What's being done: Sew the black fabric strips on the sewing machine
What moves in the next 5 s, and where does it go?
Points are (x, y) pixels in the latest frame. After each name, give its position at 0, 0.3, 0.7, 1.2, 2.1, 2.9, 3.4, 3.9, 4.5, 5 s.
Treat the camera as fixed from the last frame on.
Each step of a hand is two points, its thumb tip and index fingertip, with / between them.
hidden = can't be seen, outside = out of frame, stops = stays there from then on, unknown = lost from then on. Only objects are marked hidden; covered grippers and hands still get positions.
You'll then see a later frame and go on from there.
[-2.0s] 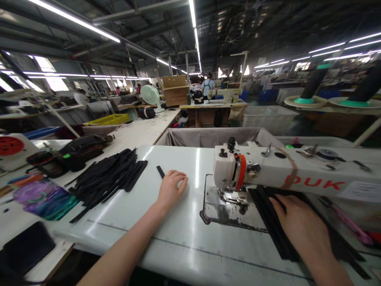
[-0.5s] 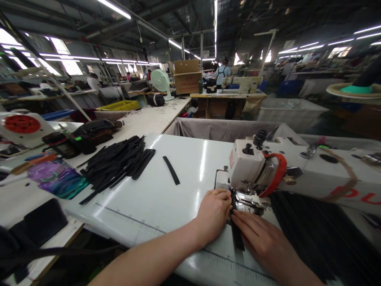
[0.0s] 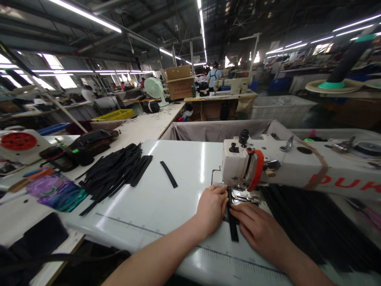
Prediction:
black fabric strip: (232, 216) (230, 202) (229, 193) (230, 192) hidden (213, 217) (229, 229) (231, 230) (232, 231) (233, 224)
left hand: (228, 198)/(231, 202) (228, 198)/(231, 201) (229, 198)/(232, 202) (229, 199)/(232, 204) (230, 202)/(231, 199) (224, 195)/(222, 199) (229, 209)/(231, 209) (230, 208)/(233, 207) (230, 208)/(234, 208) (229, 203)/(233, 204)
right hand: (243, 220)/(230, 214) (246, 222)/(234, 223) (244, 212)/(231, 206) (243, 211)/(231, 202) (243, 212)/(232, 204) (242, 211)/(231, 201) (239, 211)/(231, 202) (238, 212)/(232, 203) (238, 212)/(230, 201) (240, 213)/(232, 207)

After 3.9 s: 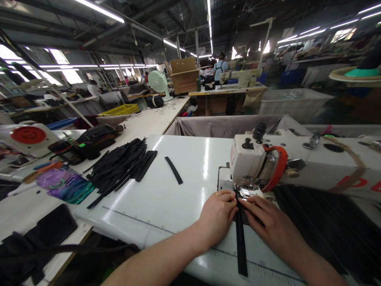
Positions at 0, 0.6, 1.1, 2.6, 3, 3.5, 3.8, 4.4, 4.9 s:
black fabric strip: (240, 230) (241, 232) (242, 224) (238, 195) (238, 194) (216, 179) (206, 172) (190, 171) (190, 171)
black fabric strip: hidden hidden hidden hidden hidden hidden (279, 199) (240, 222) (241, 219)
left hand: (238, 208)/(241, 207) (239, 207)/(242, 207) (238, 202)/(241, 203) (238, 202)/(240, 206) (238, 202)/(240, 205) (231, 186)/(238, 187) (212, 178)/(213, 184) (228, 193)/(231, 187) (236, 202)/(237, 206)
right hand: (247, 212)/(240, 202) (247, 212)/(238, 201) (250, 213)/(240, 207) (248, 212)/(240, 207) (247, 211)/(239, 207) (275, 205)/(272, 202) (286, 209)/(282, 214) (251, 225)/(233, 217) (250, 221)/(236, 210)

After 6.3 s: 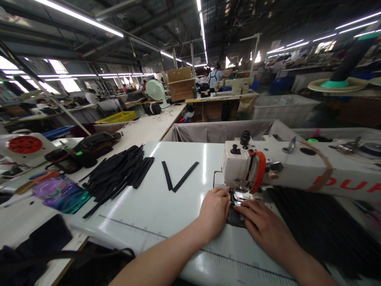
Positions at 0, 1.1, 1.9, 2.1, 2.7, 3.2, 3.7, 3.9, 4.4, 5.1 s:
black fabric strip: (186, 176) (186, 176) (168, 194) (188, 215) hidden hidden hidden hidden hidden hidden
black fabric strip: (232, 197) (232, 194) (196, 178) (200, 189) (213, 226) (234, 233) (234, 233) (235, 233) (236, 234) (238, 236)
left hand: (231, 201)/(233, 206) (231, 199)/(232, 204) (222, 188)/(222, 190) (228, 195)/(228, 199) (223, 206)/(230, 206) (231, 210)/(234, 207) (232, 209)/(233, 209) (231, 209)/(233, 209) (231, 209)/(235, 209) (233, 207)/(237, 207)
right hand: (248, 216)/(235, 209) (247, 214)/(234, 204) (246, 213)/(235, 205) (244, 214)/(232, 204) (244, 213)/(232, 202) (243, 213)/(232, 201) (242, 213)/(233, 201) (242, 213)/(233, 201) (242, 213)/(233, 201) (244, 218)/(233, 209)

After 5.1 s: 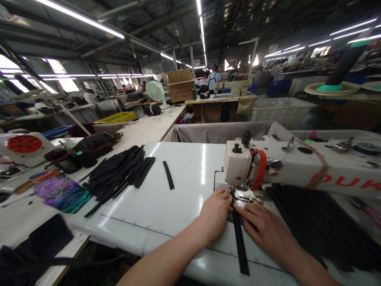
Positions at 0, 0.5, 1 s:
black fabric strip: (239, 233) (238, 229) (236, 220)
left hand: (234, 205)/(237, 205) (233, 200)/(236, 203) (232, 198)/(234, 199)

